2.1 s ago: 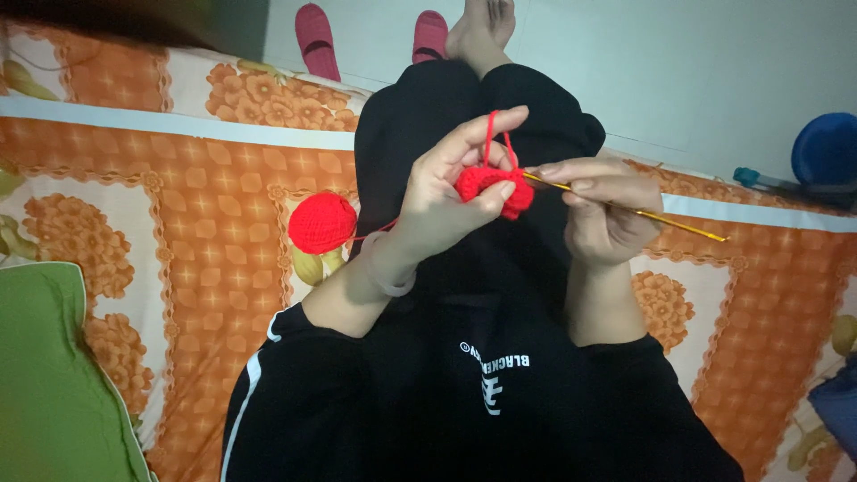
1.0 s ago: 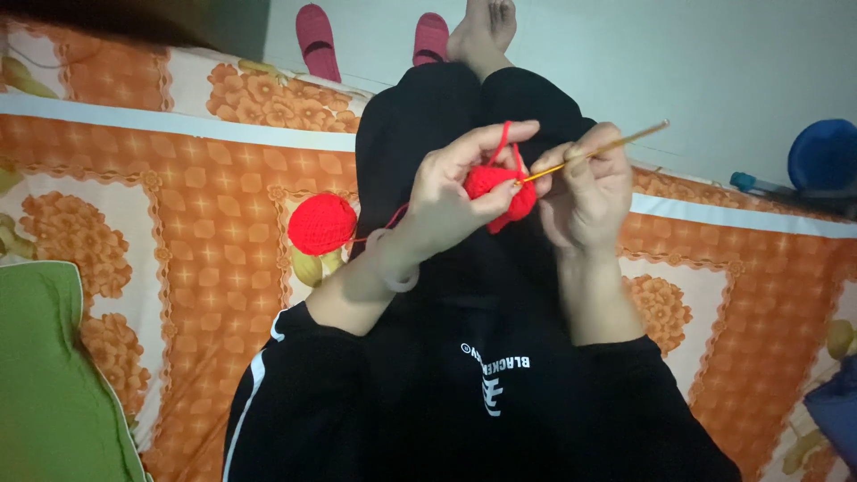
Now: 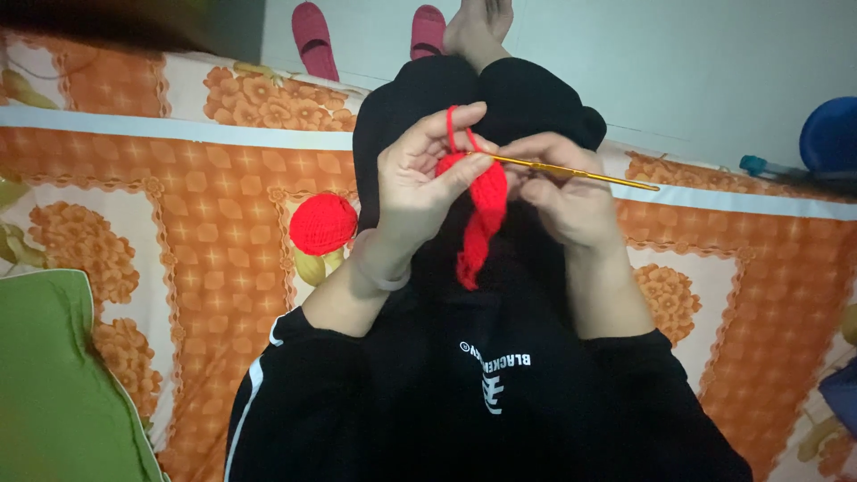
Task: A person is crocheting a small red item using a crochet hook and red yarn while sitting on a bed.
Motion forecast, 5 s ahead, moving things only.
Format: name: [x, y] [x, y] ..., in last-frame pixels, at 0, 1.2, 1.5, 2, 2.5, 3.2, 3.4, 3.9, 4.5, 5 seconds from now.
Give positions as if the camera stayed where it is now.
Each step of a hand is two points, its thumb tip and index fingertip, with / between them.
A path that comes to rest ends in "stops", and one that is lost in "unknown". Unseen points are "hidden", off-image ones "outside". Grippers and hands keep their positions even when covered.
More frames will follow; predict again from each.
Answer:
gold crochet hook: [564, 171] [579, 108] [578, 117] [580, 84] [569, 79] [558, 65] [554, 47] [524, 62] [553, 96] [534, 81]
red crocheted piece: [483, 208] [471, 163] [465, 167] [452, 165] [444, 168] [448, 161] [476, 161] [508, 114] [524, 130] [519, 117]
left hand: [493, 164]/[481, 107] [480, 104]/[485, 63] [478, 110]/[490, 69] [470, 102]/[466, 62] [468, 98]/[459, 61] [458, 90]/[464, 58] [452, 82]/[441, 47] [439, 89]/[410, 55] [463, 119]/[441, 85] [447, 104]/[425, 71]
right hand: [520, 186]/[507, 145] [430, 226]/[429, 199] [421, 228]/[405, 217] [430, 239]/[417, 221] [404, 226]/[396, 218] [428, 259]/[410, 246] [523, 226]/[509, 209] [582, 126]/[609, 124] [592, 120]/[610, 121] [596, 124]/[615, 92]

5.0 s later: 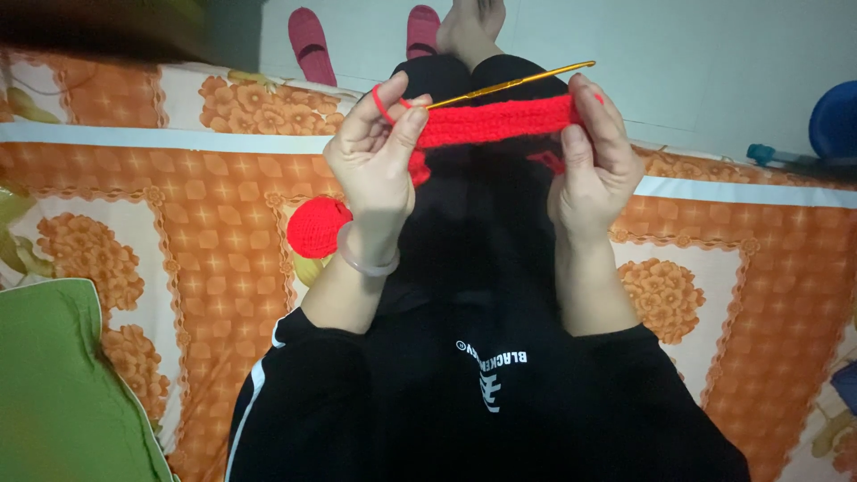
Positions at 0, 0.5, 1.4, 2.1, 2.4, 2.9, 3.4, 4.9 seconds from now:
gold crochet hook: [506, 86] [506, 93] [513, 107] [516, 112] [514, 113] [513, 115] [535, 163] [579, 152]
red crocheted piece: [493, 122] [493, 128] [495, 132] [495, 138] [492, 139] [433, 152] [462, 179] [513, 192]
left hand: [422, 112]/[397, 79] [424, 112]/[400, 81] [432, 121]/[413, 89] [432, 122]/[413, 92] [427, 121]/[411, 92] [423, 122]/[411, 92] [467, 159]/[453, 118] [482, 178]/[495, 118]
right hand: [571, 126]/[587, 93] [571, 133]/[590, 102] [580, 135]/[590, 109] [587, 143]/[588, 126] [586, 144]/[574, 136] [647, 159]/[580, 190] [516, 188]/[528, 122] [549, 152]/[545, 149]

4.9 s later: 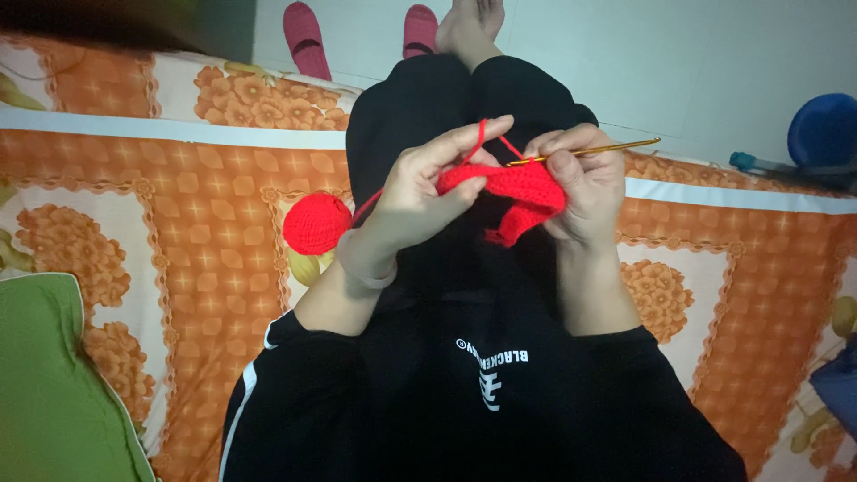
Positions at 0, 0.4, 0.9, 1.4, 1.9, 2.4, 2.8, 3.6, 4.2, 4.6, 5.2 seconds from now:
gold crochet hook: [584, 151] [594, 166] [593, 167] [601, 156] [620, 174] [603, 219] [621, 197] [563, 165] [584, 150] [605, 147] [602, 206]
red crocheted piece: [520, 189] [512, 190] [514, 189] [510, 202] [504, 195] [501, 190] [514, 193] [484, 185] [512, 186] [512, 192] [502, 187]
left hand: [492, 174]/[507, 114] [499, 182]/[503, 120] [501, 173]/[500, 119] [501, 182]/[500, 126] [500, 183]/[495, 128] [506, 177]/[495, 123] [512, 185]/[498, 126] [505, 182]/[492, 137] [501, 177]/[487, 113] [500, 181]/[490, 117] [506, 181]/[489, 125]
right hand: [554, 151]/[550, 148] [556, 165]/[556, 161] [564, 162]/[558, 161] [566, 161]/[560, 162] [563, 173]/[556, 174] [546, 181]/[539, 172] [566, 174]/[564, 176] [552, 161]/[539, 161] [567, 151]/[552, 150] [568, 152]/[559, 154] [551, 185]/[542, 180]

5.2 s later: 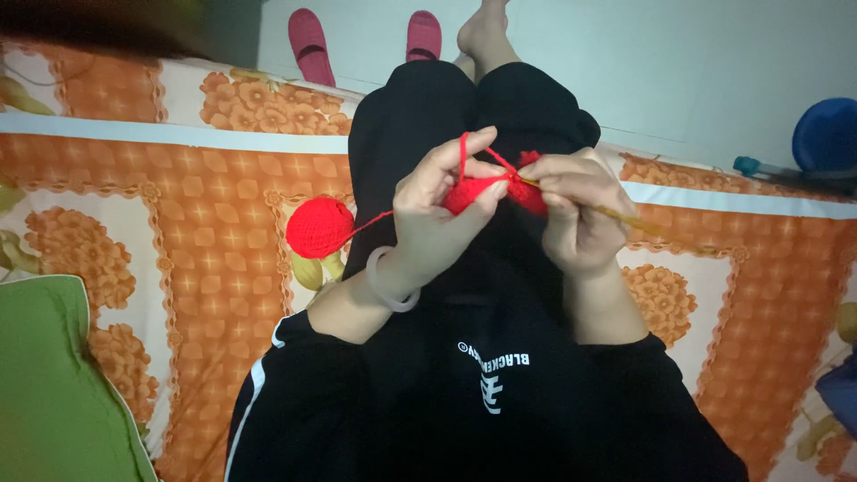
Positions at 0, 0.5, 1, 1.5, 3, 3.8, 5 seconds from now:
gold crochet hook: [600, 210] [579, 247] [602, 178] [611, 170] [612, 157] [571, 246] [547, 246]
left hand: [505, 186]/[487, 131] [493, 189]/[476, 132] [485, 188]/[473, 130] [491, 195]/[478, 133] [490, 200]/[475, 125] [488, 194]/[453, 127] [492, 187]/[463, 121]
right hand: [549, 190]/[540, 184] [515, 192]/[518, 199] [564, 177]/[554, 175] [564, 169]/[554, 173] [561, 169]/[549, 174] [517, 216]/[519, 204] [499, 208]/[513, 200]

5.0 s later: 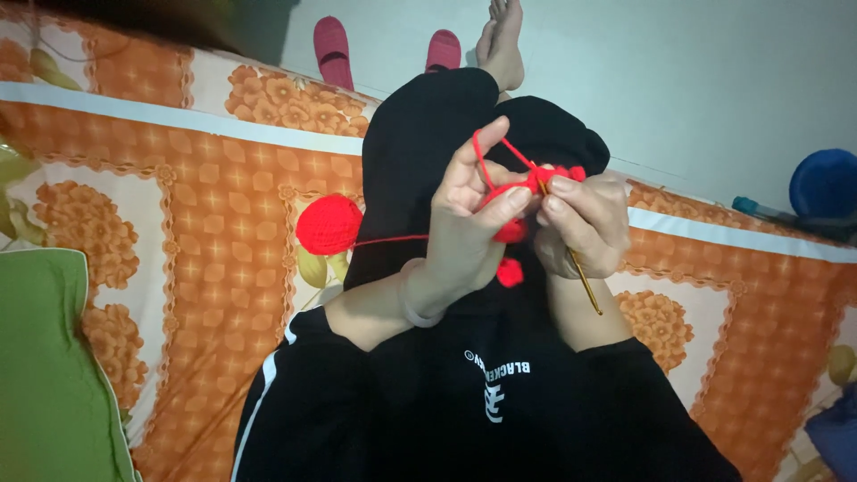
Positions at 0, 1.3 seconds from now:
gold crochet hook: [572, 250] [621, 215]
red crocheted piece: [520, 194] [526, 220]
left hand: [524, 189]/[499, 126] [510, 196]/[520, 133]
right hand: [528, 210]/[541, 204] [576, 206]/[562, 205]

